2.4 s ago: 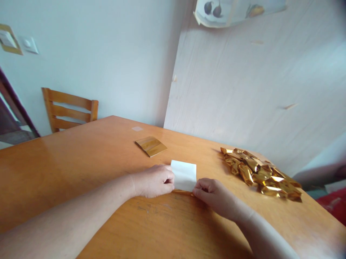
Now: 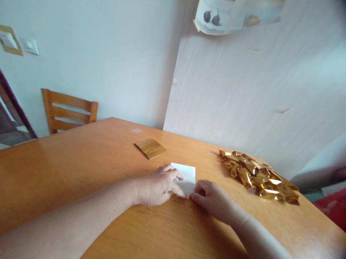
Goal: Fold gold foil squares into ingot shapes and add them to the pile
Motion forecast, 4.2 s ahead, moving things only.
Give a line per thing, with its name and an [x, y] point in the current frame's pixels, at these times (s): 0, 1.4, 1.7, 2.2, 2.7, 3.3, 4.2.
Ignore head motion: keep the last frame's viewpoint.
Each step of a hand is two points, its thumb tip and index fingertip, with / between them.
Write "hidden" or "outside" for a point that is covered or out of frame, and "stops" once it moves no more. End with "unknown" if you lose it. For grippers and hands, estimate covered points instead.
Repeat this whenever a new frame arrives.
left hand: [169, 191]/[186, 201] [169, 193]/[185, 202] [169, 194]/[185, 203] [169, 194]/[186, 202] [157, 191]/[172, 201] [164, 190]/[171, 192] [172, 187]/[173, 194]
right hand: [195, 196]/[199, 200] [202, 220]/[201, 215] [201, 209]/[200, 205] [198, 220]/[195, 211] [198, 220]/[194, 210] [197, 211]/[194, 212] [194, 196]/[193, 199]

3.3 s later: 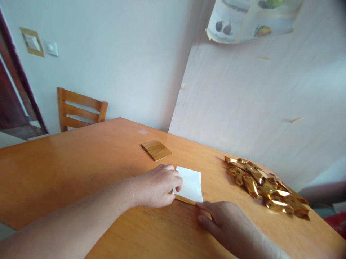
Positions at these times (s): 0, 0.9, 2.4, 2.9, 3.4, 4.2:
gold foil square with white back: [189, 185] [190, 183] [188, 182] [191, 182] [192, 181] [196, 180]
left hand: [170, 193]/[177, 196] [177, 190]/[179, 197] [183, 186]/[180, 191] [176, 177]/[174, 183] [194, 184]/[179, 195] unknown
right hand: [202, 216]/[198, 218] [200, 201]/[198, 204] [200, 197]/[197, 194] [202, 195]/[201, 203] [202, 194]/[200, 201] [194, 199]/[190, 200]

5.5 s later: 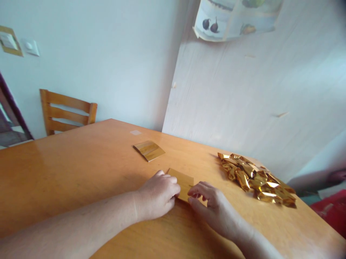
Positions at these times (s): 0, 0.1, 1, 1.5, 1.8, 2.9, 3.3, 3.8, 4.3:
left hand: [173, 199]/[174, 202] [173, 199]/[174, 203] [166, 190]/[167, 194] [164, 191]/[166, 193] [163, 191]/[165, 193] [163, 189]/[176, 190] [165, 192]/[180, 201] stops
right hand: [194, 198]/[189, 201] [193, 203]/[189, 203] [189, 196]/[189, 204] [189, 194]/[192, 202] [188, 193]/[192, 201] [189, 193]/[191, 200] [188, 193]/[191, 199] [193, 201]/[185, 191] [193, 215]/[189, 205]

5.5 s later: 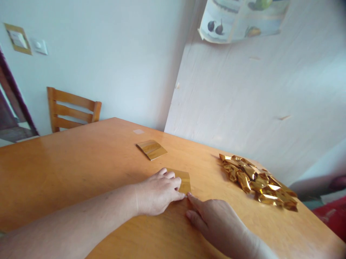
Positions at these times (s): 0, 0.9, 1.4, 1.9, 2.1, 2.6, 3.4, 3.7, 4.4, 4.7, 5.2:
gold foil square with white back: [182, 182] [175, 183] [179, 183] [180, 183] [180, 183] [182, 185] [184, 170] [187, 169] [182, 174] [184, 177] [185, 180]
left hand: [173, 198]/[185, 201] [151, 194]/[153, 201] [166, 194]/[169, 192] [168, 191]/[170, 197] [169, 189]/[170, 195] [174, 202]/[173, 195] [178, 176]/[178, 174] [186, 181]/[183, 172] [174, 177]/[172, 158] [172, 177]/[175, 177] [172, 186]/[175, 189]
right hand: [191, 211]/[189, 203] [193, 213]/[187, 200] [193, 203]/[188, 205] [194, 200]/[189, 191] [195, 196]/[190, 197] [196, 191]/[194, 199] [195, 188]/[194, 186] [182, 195]/[184, 187] [199, 186]/[196, 190] [198, 188]/[195, 191] [194, 194]/[192, 198]

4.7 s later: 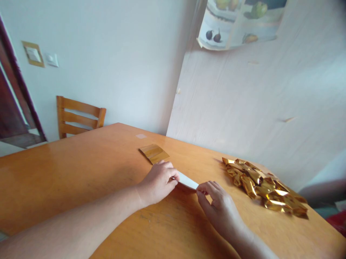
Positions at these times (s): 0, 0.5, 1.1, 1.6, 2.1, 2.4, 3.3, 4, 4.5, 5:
gold foil square with white back: [187, 181] [187, 185] [186, 187] stops
left hand: [175, 181]/[178, 182] [175, 191]/[178, 194] [175, 191]/[173, 195] [174, 190]/[173, 193] [172, 192]/[174, 195] [171, 191]/[175, 196] [172, 191]/[174, 193] [174, 193]/[172, 193] [173, 192]/[178, 193] [177, 198]/[187, 205]
right hand: [201, 193]/[198, 196] [197, 199]/[194, 204] [195, 197]/[196, 202] [196, 197]/[197, 201] [196, 199]/[196, 202] [195, 199]/[196, 202] [196, 199]/[196, 202] [196, 199]/[197, 202] [196, 199]/[196, 202] [199, 196]/[198, 199]

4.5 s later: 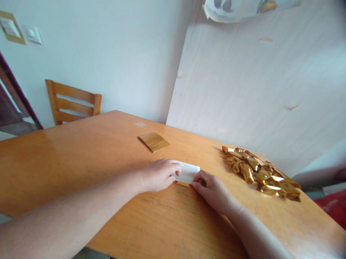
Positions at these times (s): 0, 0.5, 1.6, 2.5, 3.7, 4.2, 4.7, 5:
left hand: [173, 177]/[178, 178] [177, 183]/[187, 190] [178, 186]/[186, 191] [179, 190]/[183, 192] [177, 208]/[185, 180] [167, 204]/[175, 177] [172, 179]/[174, 174] [174, 177]/[176, 181]
right hand: [195, 184]/[195, 186] [198, 181]/[197, 184] [193, 194]/[189, 188] [195, 205]/[196, 188] [195, 206]/[196, 190] [196, 208]/[197, 194] [197, 200]/[198, 199] [196, 195]/[194, 198]

